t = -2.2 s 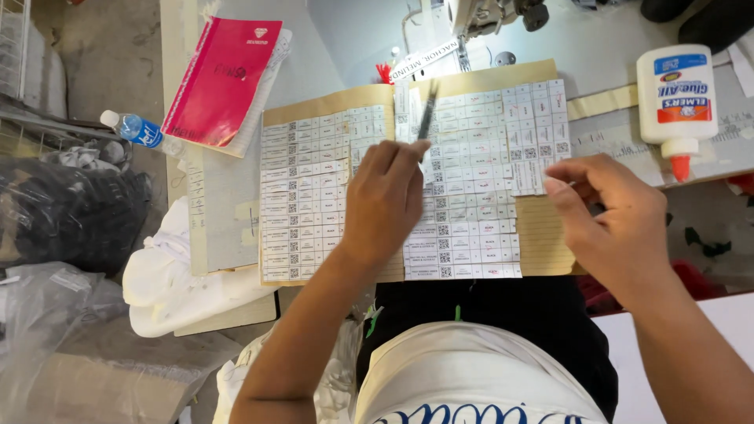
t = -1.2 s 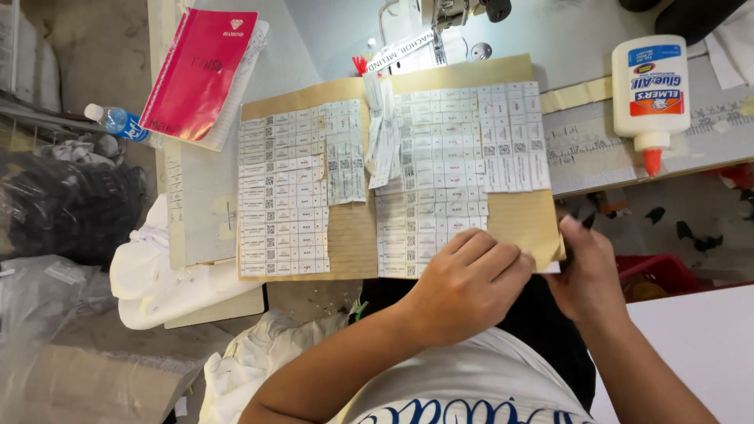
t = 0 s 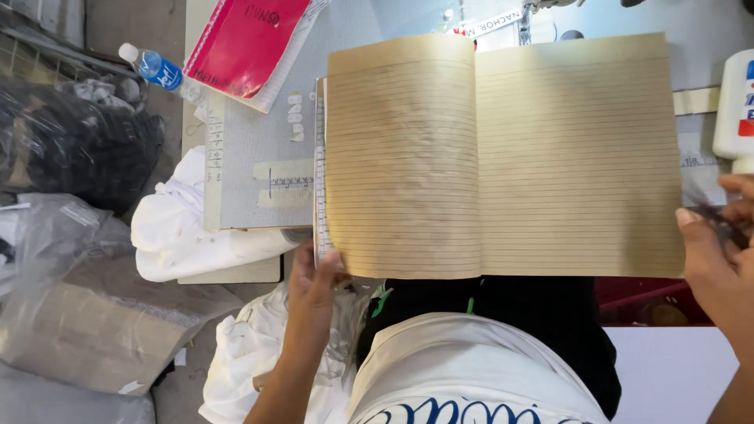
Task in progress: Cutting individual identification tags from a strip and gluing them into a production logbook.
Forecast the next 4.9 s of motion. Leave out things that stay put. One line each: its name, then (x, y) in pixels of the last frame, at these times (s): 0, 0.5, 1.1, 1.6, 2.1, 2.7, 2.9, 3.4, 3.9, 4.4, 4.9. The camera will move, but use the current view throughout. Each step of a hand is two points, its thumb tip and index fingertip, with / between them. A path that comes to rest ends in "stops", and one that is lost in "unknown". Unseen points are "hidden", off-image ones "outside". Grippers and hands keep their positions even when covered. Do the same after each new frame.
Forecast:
black thread snips: (719, 221) (665, 96) stops
brown ruled logbook: (485, 159) (498, 173) (501, 176) (513, 178) stops
pink notebook: (250, 41) (250, 41) (250, 41) (250, 41) (240, 73) (213, 74) (210, 75) (209, 70) (212, 72) (215, 74) (218, 75)
bunch of white paper tag strips: hidden hidden hidden hidden (275, 65) (276, 85) (267, 89) (277, 90) (268, 94) (272, 101) (277, 60)
left hand: (329, 253)/(328, 242) (347, 271)/(323, 242) (349, 276)/(339, 292) (272, 126)/(235, 86) (214, 101)/(217, 103) (201, 103)/(197, 96) stops
right hand: (680, 215)/(708, 193) (480, 222)/(493, 161) (427, 258)/(423, 196) (424, 248)/(424, 183) (346, 112)/(341, 67) (311, 96)/(270, 86) (287, 87)/(254, 76) (301, 98)/(267, 89) (286, 94)/(267, 82) (300, 107)/(273, 87) (293, 63)/(278, 60)

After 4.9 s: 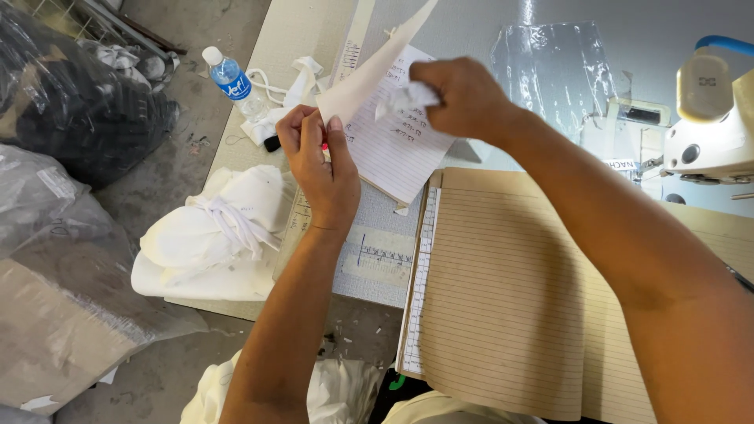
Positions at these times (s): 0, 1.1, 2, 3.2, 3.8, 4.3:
pink notebook: (386, 108) (451, 77) (463, 87) (446, 72) (453, 70) (421, 31)
bunch of white paper tag strips: (418, 104) (678, 282) (674, 283) (663, 280) stops
left hand: (337, 123)/(331, 112) (376, 62)/(381, 60) (394, 72)/(401, 73) (398, 64)/(384, 90) (446, 140)/(445, 114) (376, 33)/(371, 57)
right hand: (426, 109)/(414, 102) (633, 267)/(660, 260) stops

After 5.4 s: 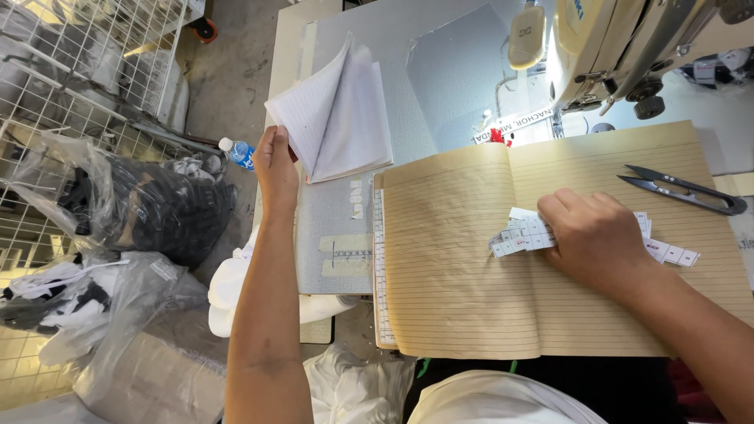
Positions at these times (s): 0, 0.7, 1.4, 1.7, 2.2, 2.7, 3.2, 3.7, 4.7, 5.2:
pink notebook: (331, 115) (332, 112) (344, 131) stops
bunch of white paper tag strips: (580, 237) (580, 231) (574, 228) (571, 210) (556, 224) (556, 224) (550, 221) (534, 230) (520, 218) (531, 217)
Elmer's glue bottle: hidden hidden outside outside outside outside outside outside outside (654, 225)
left hand: (281, 128)/(295, 134) (282, 130)/(295, 131) (459, 233)/(458, 201) (480, 298)/(485, 248) (411, 263)/(406, 225) (408, 261)/(403, 225) (515, 290)/(507, 237) (538, 287)/(527, 244) (506, 285)/(505, 242) (523, 287)/(525, 249)
right hand: (541, 234)/(551, 220) (542, 235)/(551, 218) (555, 208)/(555, 205) (539, 201)/(576, 151) (600, 205)/(599, 194) (579, 231)/(604, 197) (560, 189)/(570, 194) (554, 220)/(564, 227) (747, 232)/outside (654, 247)/(698, 202)

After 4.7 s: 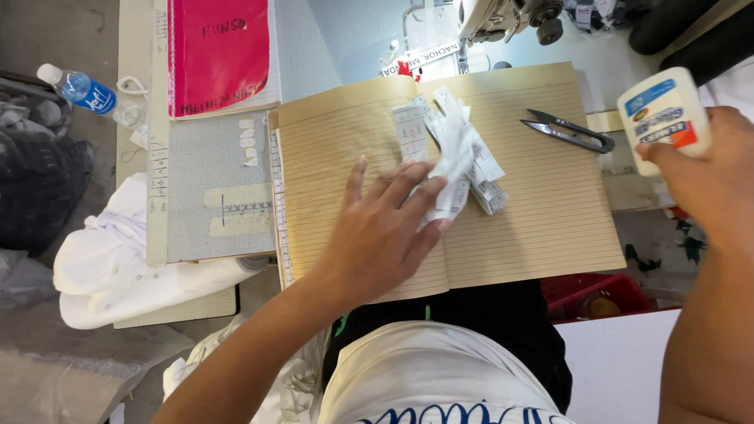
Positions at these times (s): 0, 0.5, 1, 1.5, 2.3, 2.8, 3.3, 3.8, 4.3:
bunch of white paper tag strips: (454, 153) (463, 151) (452, 144) (461, 151) (422, 154) (414, 158) (415, 158) (414, 157) (408, 151)
Elmer's glue bottle: (664, 120) (575, 150) (590, 144) stops
left hand: (445, 224)/(442, 178) (461, 224)/(461, 184) (457, 220)/(448, 180) (443, 198)/(440, 172) (416, 94)/(427, 91) (398, 112)/(423, 115) (396, 114)/(414, 117) (404, 115)/(418, 118) (401, 120)/(411, 99)
right hand: (643, 153)/(683, 126) (576, 171)/(612, 124) (451, 145)/(489, 135) (462, 141)/(472, 109) (418, 153)/(416, 103) (470, 132)/(453, 97) (474, 158)/(475, 126) (478, 155)/(480, 145) (537, 108)/(532, 105)

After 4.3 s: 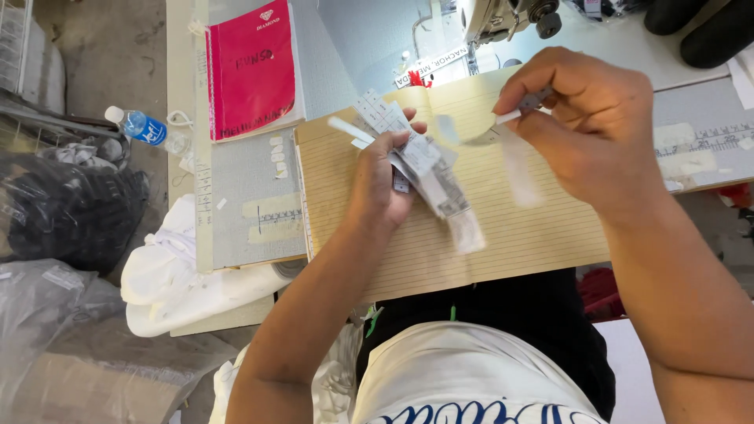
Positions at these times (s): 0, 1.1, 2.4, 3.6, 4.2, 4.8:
bunch of white paper tag strips: (415, 161) (419, 171) (394, 137) (283, 137) (278, 176) (289, 208)
Elmer's glue bottle: (587, 144) (587, 144) (587, 144) (595, 140) (410, 140) (387, 130)
left hand: (404, 134)/(413, 114) (420, 120)/(435, 114) (359, 103)/(392, 92) (278, 113)/(280, 100) (290, 152)/(311, 150) (301, 203)/(321, 193)
right hand: (519, 114)/(512, 112) (459, 113)/(449, 64) (409, 143)/(415, 138) (573, 179)/(621, 117) (406, 135)/(405, 125) (379, 144)/(376, 128)

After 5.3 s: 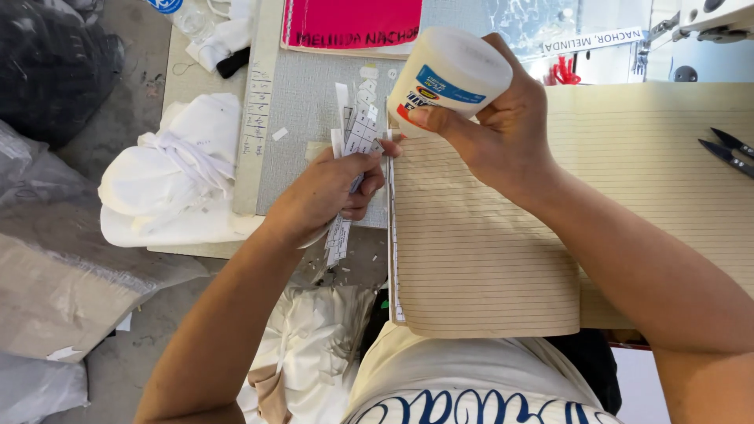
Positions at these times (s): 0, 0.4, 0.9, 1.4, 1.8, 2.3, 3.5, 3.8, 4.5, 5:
bunch of white paper tag strips: (353, 159) (354, 184) (357, 186) (348, 185) (348, 188) (349, 190) (350, 188) (347, 191) (345, 189) (356, 187)
Elmer's glue bottle: (445, 82) (439, 108) (465, 84) (483, 106) (514, 103) (557, 131) (521, 101) (520, 122) (420, 85) (470, 146)
left hand: (373, 155)/(398, 152) (376, 191)/(401, 185) (375, 188)/(399, 186) (369, 191)/(394, 187) (368, 193)/(395, 188) (369, 193)/(397, 189) (367, 195)/(397, 187) (366, 195)/(395, 187) (366, 201)/(391, 193) (369, 193)/(395, 192)
right hand: (418, 114)/(433, 80) (414, 133)/(424, 105) (435, 112)/(457, 97) (457, 130)/(476, 102) (485, 125)/(507, 106) (529, 138)/(548, 109) (490, 127)/(508, 105) (486, 134)/(505, 106) (399, 110)/(410, 78) (450, 178)/(460, 156)

